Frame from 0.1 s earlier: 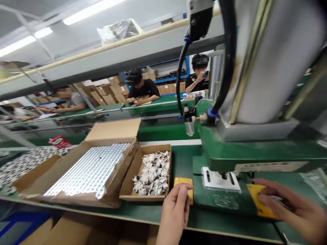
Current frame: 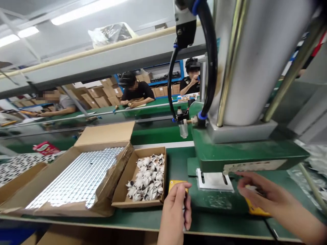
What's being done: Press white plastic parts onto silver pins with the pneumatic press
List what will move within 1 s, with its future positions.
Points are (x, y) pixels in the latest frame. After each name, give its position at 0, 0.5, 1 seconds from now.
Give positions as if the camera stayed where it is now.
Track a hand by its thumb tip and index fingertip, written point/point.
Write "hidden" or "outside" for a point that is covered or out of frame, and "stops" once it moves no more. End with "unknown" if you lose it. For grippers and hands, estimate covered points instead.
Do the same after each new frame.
stack of silver metal pins: hidden (196, 221) (187, 228)
white plastic impeller: (252, 191) (226, 208) hidden
left hand: (183, 185)/(190, 186) (193, 199)/(204, 211) (181, 203)/(196, 213)
right hand: (245, 188)/(240, 182) (210, 192)/(205, 190) (160, 159)/(159, 158)

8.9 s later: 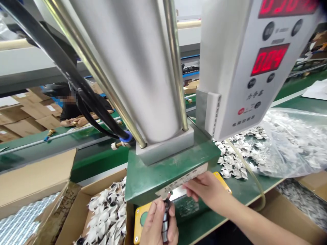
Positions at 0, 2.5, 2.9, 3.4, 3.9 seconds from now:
stack of silver metal pins: hidden outside outside outside (176, 193)
white plastic impeller: hidden (159, 214) (107, 223) hidden hidden
right hand: (185, 179)/(188, 190) (161, 211)/(164, 212) (113, 215)/(105, 219) (134, 222)/(121, 230) (230, 211)/(220, 204)

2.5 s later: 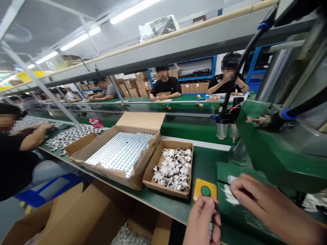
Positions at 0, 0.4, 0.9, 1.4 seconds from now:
stack of silver metal pins: (212, 225) (195, 230) (212, 227) (265, 189)
white plastic impeller: (231, 191) (189, 166) hidden hidden
left hand: (211, 197)/(217, 206) (192, 201)/(201, 206) (209, 202)/(216, 208) (278, 179)/(267, 181)
right hand: (237, 190)/(235, 193) (194, 163)/(188, 162) (211, 179)/(200, 177) outside

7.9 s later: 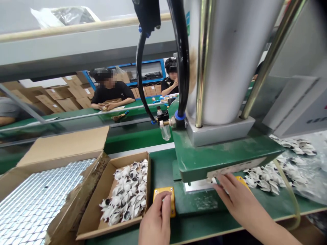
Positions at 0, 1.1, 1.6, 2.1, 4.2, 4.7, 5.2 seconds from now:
stack of silver metal pins: hidden (165, 202) (179, 194) (192, 187) hidden hidden hidden
left hand: (169, 198)/(171, 197) (175, 195)/(174, 194) unknown
right hand: (219, 186)/(213, 181) (240, 178)/(230, 173) (194, 152)/(195, 157) (240, 167)/(231, 166) (231, 186)/(227, 178) (238, 191)/(231, 184) (235, 185)/(227, 176)

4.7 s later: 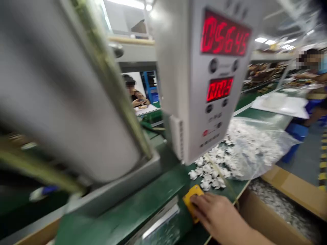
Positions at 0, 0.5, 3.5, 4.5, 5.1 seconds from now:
white plastic impeller: hidden hidden hidden (178, 200) (157, 218)
right hand: (196, 212)/(190, 206) (189, 211)/(183, 202) (180, 238)/(176, 233) (185, 207)/(178, 193) (155, 224)/(152, 214)

